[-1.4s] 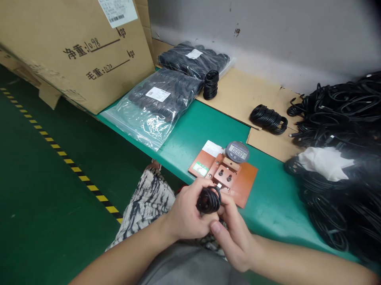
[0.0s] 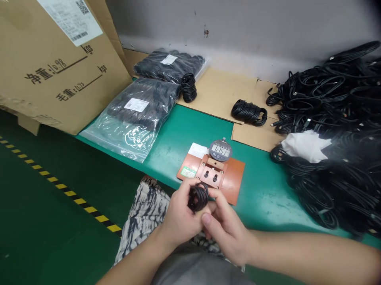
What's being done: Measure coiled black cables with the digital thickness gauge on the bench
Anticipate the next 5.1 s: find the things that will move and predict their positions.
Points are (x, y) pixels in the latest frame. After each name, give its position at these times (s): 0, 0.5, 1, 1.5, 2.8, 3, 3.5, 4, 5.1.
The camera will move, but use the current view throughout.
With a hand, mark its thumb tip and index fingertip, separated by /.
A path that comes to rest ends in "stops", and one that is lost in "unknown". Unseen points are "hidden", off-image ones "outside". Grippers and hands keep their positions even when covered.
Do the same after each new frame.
coiled black cable: (198, 197) (198, 197) (198, 196) (198, 197) (197, 197) (198, 196) (198, 196) (183, 211) (188, 225)
left hand: (204, 204)/(201, 191) (204, 203)/(201, 189) (205, 203)/(201, 188) (205, 204)/(202, 189) (203, 203)/(201, 188) (203, 203)/(201, 188) (203, 202)/(201, 188) (195, 211)/(189, 201) (184, 213)/(198, 219)
right hand: (204, 214)/(198, 198) (204, 215)/(198, 198) (204, 214)/(198, 197) (203, 214)/(197, 198) (203, 214)/(197, 198) (203, 214)/(197, 197) (203, 214)/(197, 198) (200, 236)/(192, 216) (193, 222)/(193, 222)

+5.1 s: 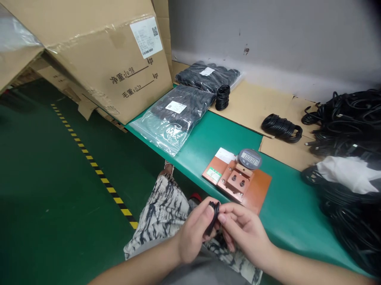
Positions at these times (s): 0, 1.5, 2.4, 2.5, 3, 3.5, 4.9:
coiled black cable: (213, 217) (209, 218) (210, 225) (210, 226) (208, 221) (208, 223) (209, 234)
left hand: (211, 204)/(220, 214) (210, 219)/(213, 211) (214, 228)/(211, 219) (214, 231)/(211, 222) (202, 236)/(205, 215) (204, 227)/(206, 218) (206, 222)/(213, 217)
right hand: (219, 214)/(215, 216) (213, 225)/(214, 208) (210, 228)/(212, 219) (209, 229)/(212, 220) (215, 219)/(218, 212) (211, 226)/(210, 219) (220, 227)/(212, 221)

